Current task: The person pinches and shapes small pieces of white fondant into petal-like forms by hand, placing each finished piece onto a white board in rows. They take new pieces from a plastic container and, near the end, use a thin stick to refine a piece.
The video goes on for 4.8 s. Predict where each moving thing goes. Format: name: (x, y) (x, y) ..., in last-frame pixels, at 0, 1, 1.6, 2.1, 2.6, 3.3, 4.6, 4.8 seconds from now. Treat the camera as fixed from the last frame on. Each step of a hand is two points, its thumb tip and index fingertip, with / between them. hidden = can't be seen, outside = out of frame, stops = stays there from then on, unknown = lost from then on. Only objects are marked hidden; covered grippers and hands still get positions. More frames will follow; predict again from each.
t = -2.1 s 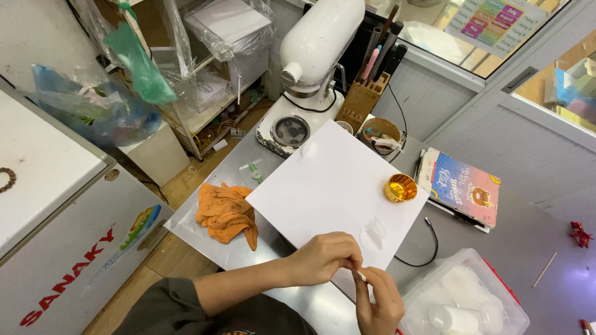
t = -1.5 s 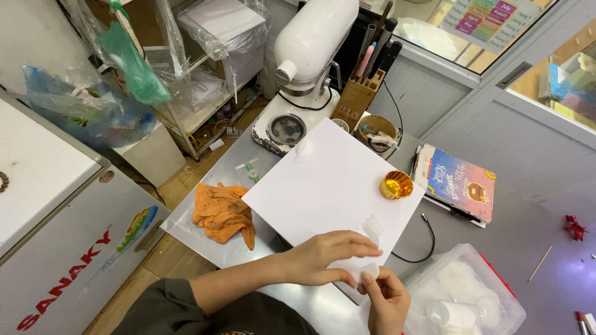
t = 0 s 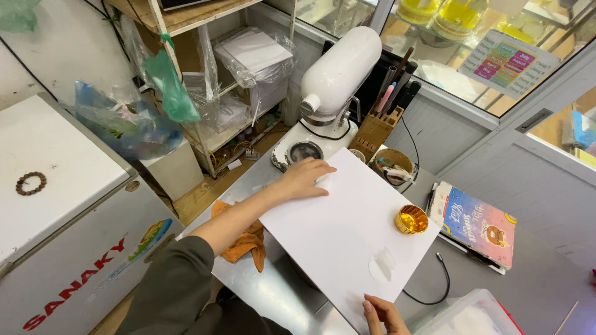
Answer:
left hand: (325, 194)/(333, 169) (338, 260)/(353, 228) (328, 266)/(335, 237) (325, 267)/(334, 244) (329, 268)/(338, 246) (331, 270)/(339, 249) outside/(384, 327) outside/(383, 329)
right hand: (367, 303)/(368, 298) outside outside outside outside outside outside/(386, 327) outside/(382, 332)

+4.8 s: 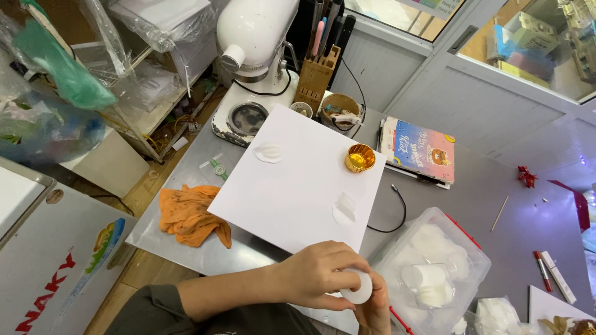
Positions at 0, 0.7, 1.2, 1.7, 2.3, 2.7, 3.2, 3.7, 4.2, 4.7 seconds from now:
thin white petal disc: (358, 286) (356, 268) (355, 266) (338, 260) (328, 247) (333, 252) (330, 251) (271, 154) (270, 170) (270, 170)
left hand: (350, 305)/(348, 287) (344, 265)/(346, 255) (345, 265)/(340, 255) (337, 277)/(343, 260) (332, 253)/(326, 248) (333, 244)/(328, 247) (318, 251)/(320, 250) (274, 194)/(284, 165) (295, 235)/(303, 207) (293, 237)/(299, 214)
right hand: (380, 304)/(353, 276) (351, 276)/(356, 266) (353, 270)/(355, 269) (339, 267)/(339, 262) (338, 252)/(335, 255) (343, 254)/(341, 256) (341, 245)/(337, 252) (427, 285)/(433, 286) (416, 278)/(424, 282) (420, 287)/(433, 287)

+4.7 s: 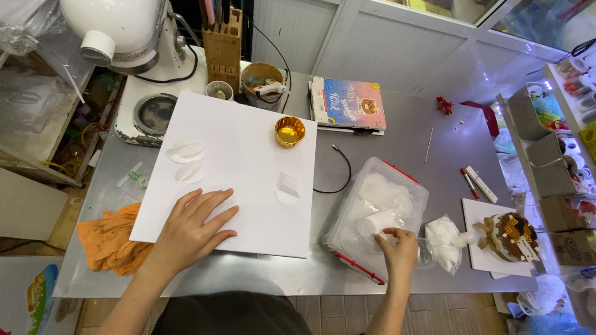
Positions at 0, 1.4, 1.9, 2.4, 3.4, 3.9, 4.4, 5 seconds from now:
thin white petal disc: hidden (401, 231) (303, 221) (304, 245) (302, 240) (298, 240) (296, 237) (269, 235)
left hand: (236, 236)/(236, 210) (240, 238)/(243, 214) (295, 249)/(294, 235) (301, 270)/(290, 264) (295, 265)/(285, 258) (291, 265)/(277, 256) (287, 261)/(274, 254) (271, 258)/(262, 242)
right hand: (375, 235)/(386, 231) (407, 237)/(412, 241) (311, 231)/(315, 228) (319, 251)/(306, 221) (313, 250)/(312, 239) (310, 248)/(306, 238) (305, 246)/(305, 235) (281, 239)/(290, 223)

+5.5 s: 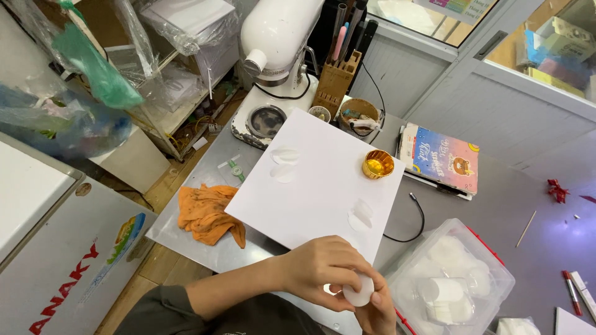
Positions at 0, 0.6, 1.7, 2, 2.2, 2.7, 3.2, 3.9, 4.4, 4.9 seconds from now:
thin white petal disc: (359, 290) (356, 258) (348, 268) (347, 259) (355, 260) (364, 259) (351, 287) (349, 262) (340, 263) (347, 262)
left hand: (352, 304)/(346, 290) (348, 263)/(351, 251) (350, 267)/(343, 261) (350, 252)/(341, 252) (349, 263)/(341, 255) (348, 255)/(345, 249) (345, 275)/(346, 274) (346, 263)/(345, 260) (343, 260)/(337, 256) (340, 257)/(339, 255)
right hand: (376, 293)/(349, 265) (353, 273)/(360, 261) (344, 265)/(349, 268) (354, 265)/(355, 264) (362, 263)/(363, 261) (368, 263)/(368, 262) (356, 286)/(358, 271) (350, 268)/(348, 263) (341, 263)/(344, 265) (345, 264)/(346, 261)

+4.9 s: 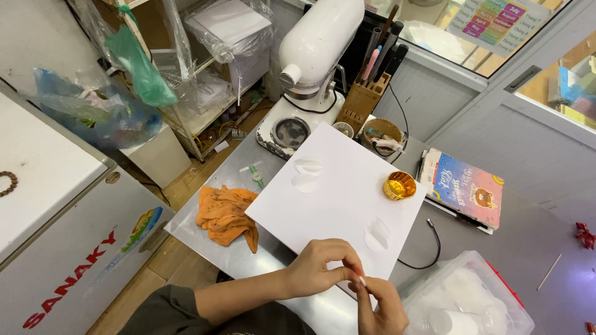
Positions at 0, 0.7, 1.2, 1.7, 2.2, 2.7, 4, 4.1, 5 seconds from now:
thin white petal disc: (360, 280) (357, 290) (330, 239) (338, 227) (346, 236) (336, 219) (309, 190) stops
thin white petal disc: (362, 265) (362, 265) (362, 265) (362, 265) (362, 265) hidden (361, 285) (359, 293) (360, 297)
left hand: (355, 273)/(355, 271) (343, 273)/(350, 277) (320, 235)/(321, 232) (315, 215)/(317, 202) (336, 239)/(345, 229) (326, 221)/(338, 221) (339, 294)/(345, 281) (343, 292)/(339, 288) (351, 291)/(353, 285)
right hand: (358, 282)/(360, 279) (355, 289)/(359, 287) (375, 282)/(383, 269) (355, 276)/(375, 262) (359, 269)/(373, 257) (356, 251)/(362, 232) (354, 294)/(370, 272) (360, 300)/(375, 275) (353, 312)/(364, 288)

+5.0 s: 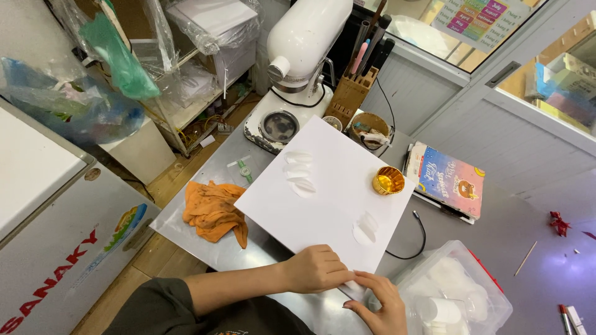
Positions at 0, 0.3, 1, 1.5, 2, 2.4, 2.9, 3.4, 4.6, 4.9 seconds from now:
thin white petal disc: (354, 288) (359, 260) (355, 271) (350, 273) (357, 267) (358, 266) (359, 268) (356, 267) (351, 270) (345, 265)
left hand: (345, 282)/(347, 277) (354, 256)/(365, 245) (349, 279)/(365, 256) (345, 290)/(343, 274) (351, 278)/(353, 257) (349, 263)/(348, 256) (351, 262)/(349, 258) (349, 264)/(349, 261) (346, 263)/(342, 262) (342, 256)/(338, 255)
right hand: (346, 302)/(356, 278) (369, 274)/(373, 261) (368, 280)/(348, 259) (361, 280)/(348, 259) (367, 272)/(361, 257) (353, 270)/(354, 264) (353, 271)/(354, 270) (352, 269)/(350, 273) (363, 271)/(362, 271) (345, 269)/(350, 264)

